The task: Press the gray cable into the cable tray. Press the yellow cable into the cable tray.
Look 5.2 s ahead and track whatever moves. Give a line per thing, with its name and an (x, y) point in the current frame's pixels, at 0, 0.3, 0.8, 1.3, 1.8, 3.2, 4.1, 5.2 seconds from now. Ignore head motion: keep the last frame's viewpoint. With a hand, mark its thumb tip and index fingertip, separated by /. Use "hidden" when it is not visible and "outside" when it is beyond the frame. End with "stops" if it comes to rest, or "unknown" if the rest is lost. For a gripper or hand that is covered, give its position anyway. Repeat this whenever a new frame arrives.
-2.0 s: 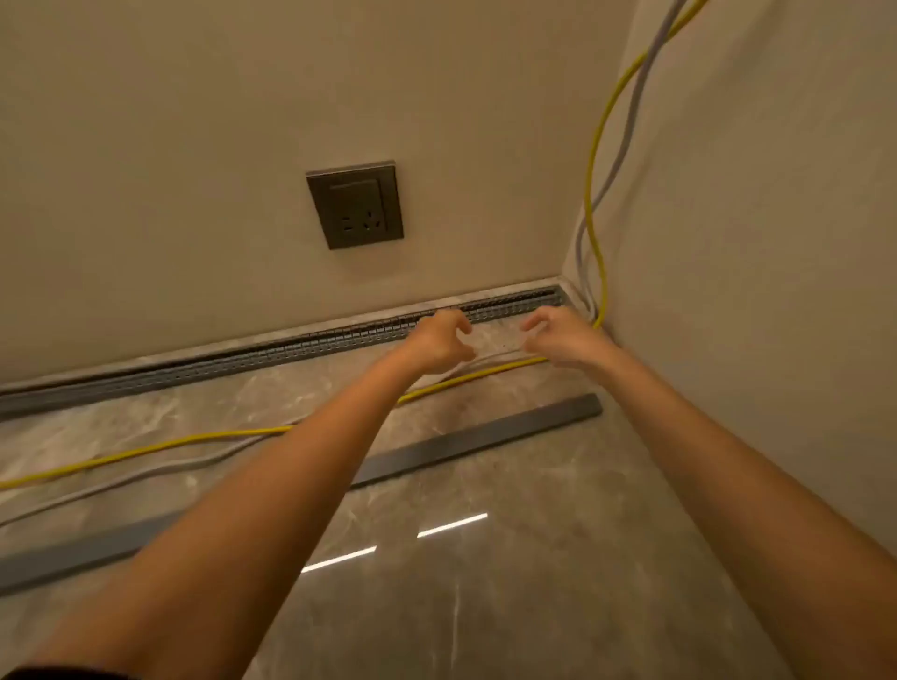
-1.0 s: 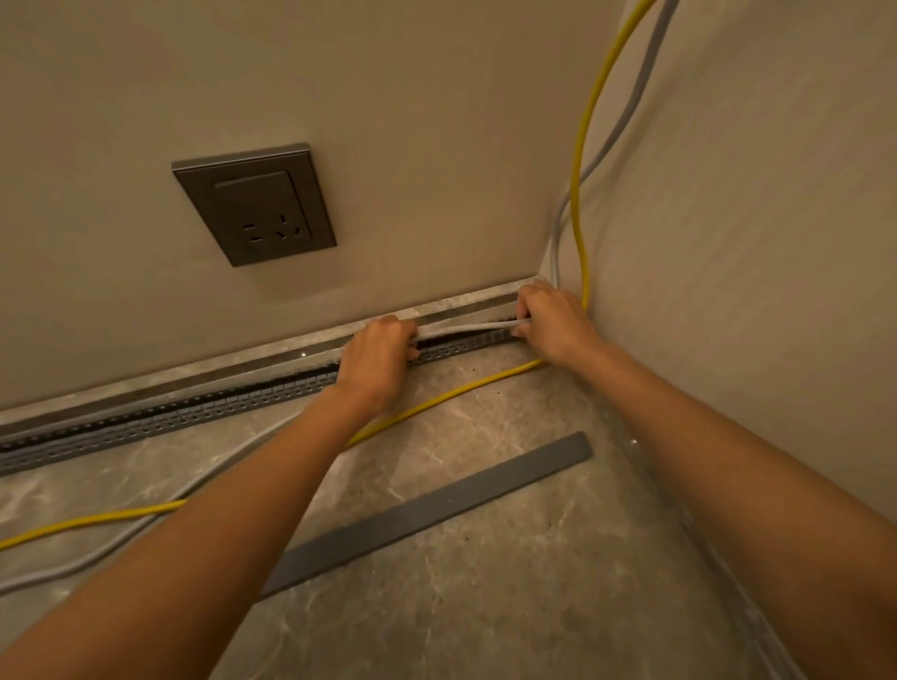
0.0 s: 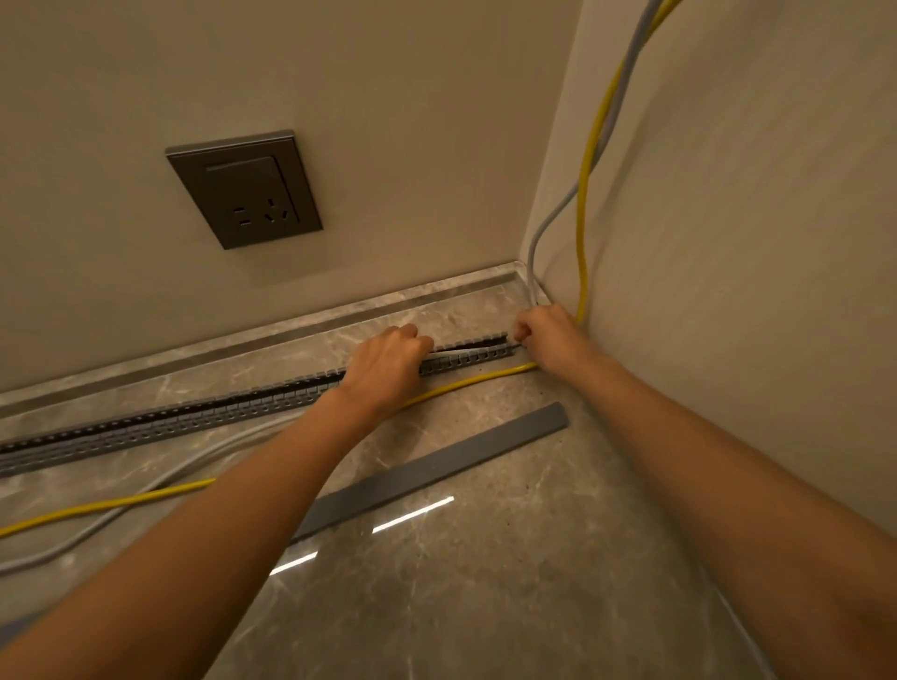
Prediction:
gray cable: (455, 353) (456, 354) (458, 360) (323, 390) (329, 388) (311, 392) (259, 410) (158, 463)
yellow cable: (455, 386) (455, 386) (481, 401) (466, 352) (469, 357) (484, 357) (427, 374) (348, 380)
gray slotted cable tray: (266, 400) (264, 400) (244, 399) (243, 406) (244, 407) (238, 412) (148, 418) (148, 418)
left hand: (414, 353)/(416, 347) (411, 353)/(416, 346) (434, 382)/(427, 369) (418, 366)/(428, 355) (434, 360)/(446, 337) (442, 359)/(447, 351) (381, 364)/(386, 352) (301, 385)/(305, 381)
right hand: (528, 331)/(517, 337) (527, 334)/(521, 337) (531, 397)/(538, 386) (519, 341)/(518, 335) (528, 350)/(517, 356) (519, 343)/(522, 346) (508, 338)/(493, 330) (382, 375)/(377, 381)

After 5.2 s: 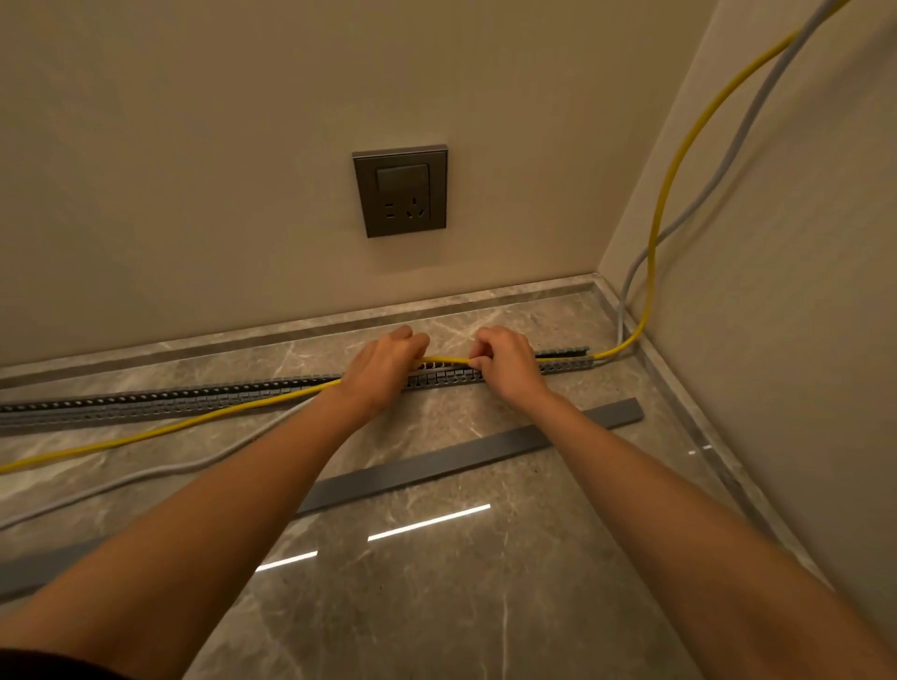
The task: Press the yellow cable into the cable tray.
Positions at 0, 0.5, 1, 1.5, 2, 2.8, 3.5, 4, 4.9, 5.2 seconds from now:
gray cable: (301, 407) (331, 393) (349, 386) (273, 416) (157, 468) (213, 417) (235, 407) (251, 400) (317, 393) (320, 395)
yellow cable: (448, 360) (453, 372) (464, 375) (424, 371) (357, 380) (363, 378) (369, 382) (384, 381) (453, 377) (492, 376)
left hand: (411, 359)/(413, 356) (433, 358)/(432, 354) (434, 368)/(432, 359) (380, 373)/(383, 353) (310, 383)/(315, 374) (324, 387)/(316, 387) (328, 378)/(334, 363) (357, 376)/(359, 366) (422, 375)/(423, 366) (458, 380)/(459, 373)
right hand: (477, 359)/(474, 364) (475, 367)/(468, 360) (490, 381)/(472, 371) (475, 366)/(469, 355) (380, 375)/(382, 365) (393, 373)/(391, 366) (410, 381)/(396, 372) (410, 383)/(395, 378) (502, 386)/(471, 370) (531, 380)/(510, 362)

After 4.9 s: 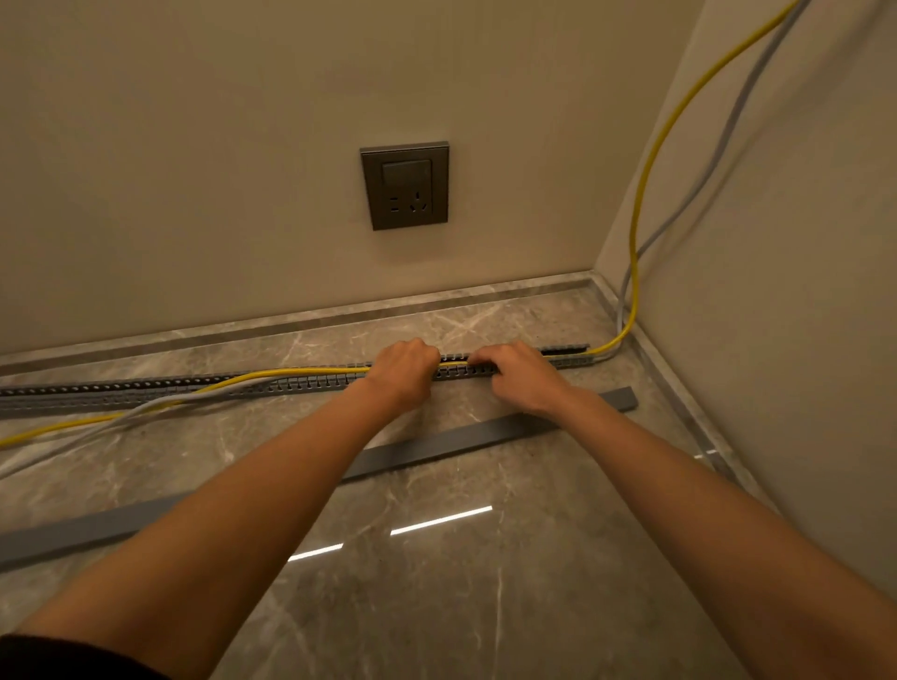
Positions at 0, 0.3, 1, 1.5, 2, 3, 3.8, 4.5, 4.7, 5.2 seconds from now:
gray cable: (322, 376) (323, 377) (273, 385) (254, 385) (215, 404) (217, 380) (219, 387) (281, 386) (298, 383) (363, 380)
yellow cable: (453, 365) (490, 364) (436, 367) (278, 375) (230, 390) (220, 364) (239, 372) (378, 373) (405, 371) (459, 369)
left hand: (423, 362)/(424, 355) (457, 367)/(458, 361) (384, 370)/(392, 355) (224, 385)/(216, 374) (167, 405)/(178, 396) (180, 376)/(184, 363) (189, 375)/(200, 377) (235, 384)/(248, 376) (233, 376)/(253, 369) (316, 377)/(329, 371)
right hand: (499, 373)/(470, 359) (528, 367)/(507, 351) (487, 357)/(475, 354) (312, 369)/(302, 354) (257, 385)/(253, 385) (256, 374)/(262, 362) (268, 377)/(272, 371) (310, 377)/(306, 372) (347, 381)/(345, 370) (404, 381)/(397, 370)

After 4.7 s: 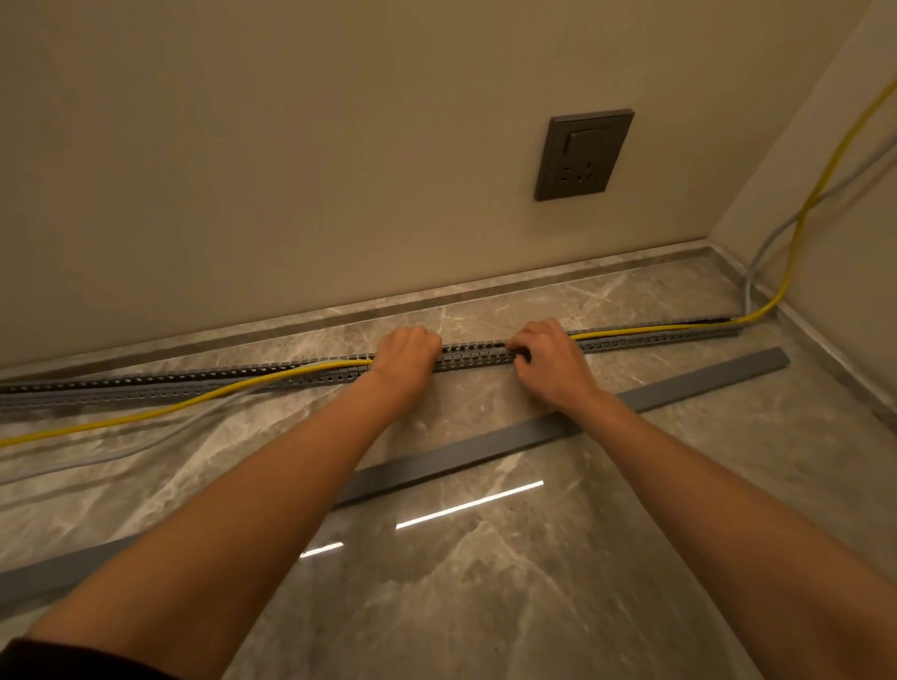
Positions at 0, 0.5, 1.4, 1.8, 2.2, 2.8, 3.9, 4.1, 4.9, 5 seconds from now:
gray cable: (469, 353) (529, 348) (480, 354) (513, 354) (541, 355) (555, 338) (566, 330) (519, 338) (357, 358) (325, 356)
yellow cable: (584, 336) (633, 333) (682, 333) (650, 337) (671, 338) (685, 316) (694, 308) (671, 313) (371, 354) (345, 358)
left hand: (412, 348)/(420, 341) (491, 346)/(493, 341) (563, 336)/(562, 332) (628, 344)/(626, 330) (649, 351)/(650, 335) (651, 323)/(653, 310) (643, 315)/(647, 315) (635, 324)/(636, 322) (313, 362)/(318, 347) (283, 368)/(292, 350)
right hand: (522, 349)/(509, 340) (573, 348)/(556, 339) (617, 338)/(601, 336) (664, 335)/(650, 328) (687, 338)/(676, 331) (710, 317)/(701, 308) (732, 330)/(724, 309) (727, 307)/(722, 295) (408, 351)/(389, 335) (381, 355)/(361, 337)

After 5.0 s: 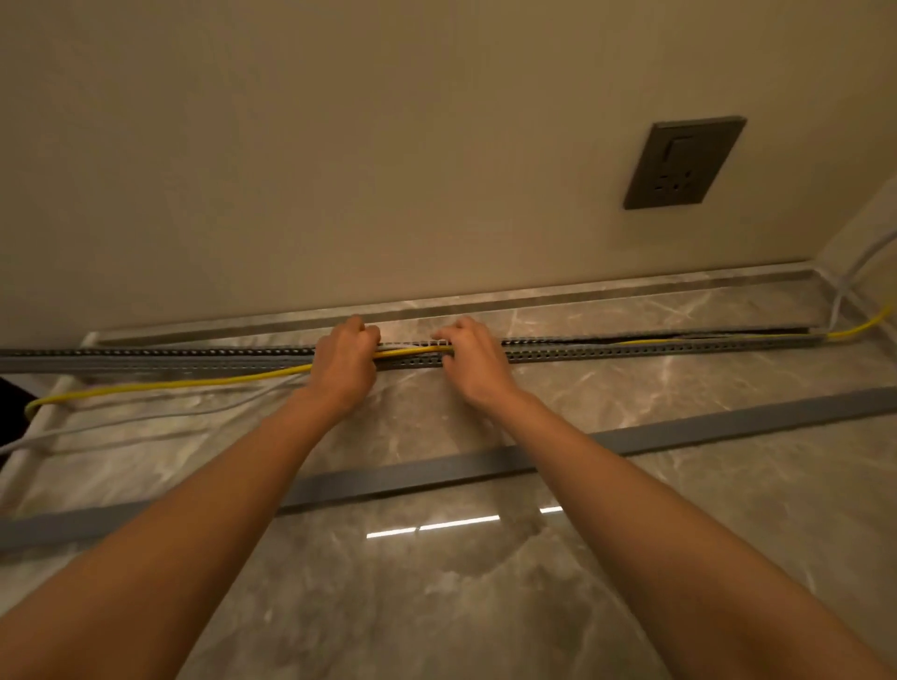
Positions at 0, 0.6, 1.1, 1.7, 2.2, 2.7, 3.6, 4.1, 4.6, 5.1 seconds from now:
gray cable: (399, 346) (296, 388) (292, 391) (301, 384) (315, 381) (323, 375) (364, 373) (320, 374) (327, 380) (345, 384)
yellow cable: (418, 351) (426, 360) (430, 362) (432, 360) (440, 367) (438, 369) (376, 368) (326, 369) (331, 374) (440, 372)
left hand: (361, 353)/(369, 338) (388, 355)/(394, 353) (396, 357)/(397, 358) (391, 349)/(401, 342) (407, 358)/(411, 347) (409, 363)/(412, 359) (333, 365)/(339, 352) (283, 365)/(293, 361) (297, 372)/(306, 356) (325, 385)/(327, 371)
right hand: (454, 350)/(435, 331) (466, 358)/(455, 350) (466, 357)/(456, 351) (466, 353)/(460, 352) (464, 350)/(456, 352) (463, 363)/(454, 353) (410, 364)/(404, 351) (359, 366)/(354, 363) (358, 371)/(358, 362) (364, 380)/(364, 369)

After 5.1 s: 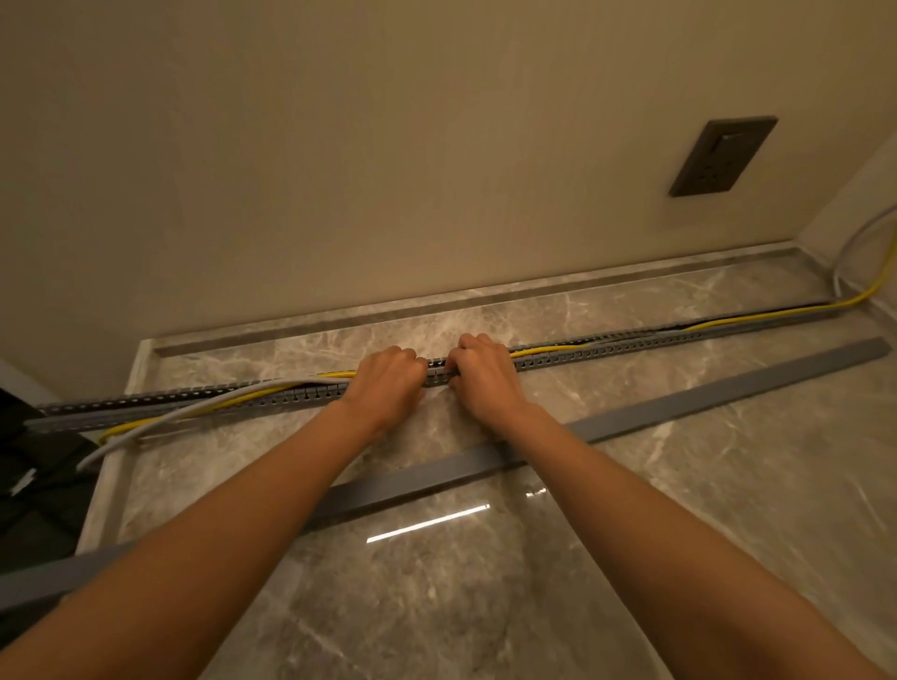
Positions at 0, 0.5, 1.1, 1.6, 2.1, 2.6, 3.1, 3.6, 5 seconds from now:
gray cable: (436, 372) (499, 360) (519, 360) (533, 359) (536, 356) (474, 365) (347, 376) (324, 377) (242, 396)
yellow cable: (533, 352) (500, 358) (519, 360) (533, 359) (536, 358) (474, 365) (347, 372) (346, 374) (250, 386)
left hand: (421, 373)/(414, 360) (474, 364)/(477, 358) (485, 355)/(494, 354) (498, 359)/(515, 361) (503, 376)/(523, 348) (426, 356)/(436, 348) (329, 373)/(321, 359) (278, 373)/(291, 368) (140, 333)/(154, 324)
right hand: (457, 365)/(449, 356) (518, 373)/(516, 360) (533, 354)/(528, 345) (562, 350)/(550, 346) (565, 350)/(553, 349) (515, 352)/(496, 339) (373, 373)/(363, 360) (371, 372)/(358, 364) (261, 391)/(267, 359)

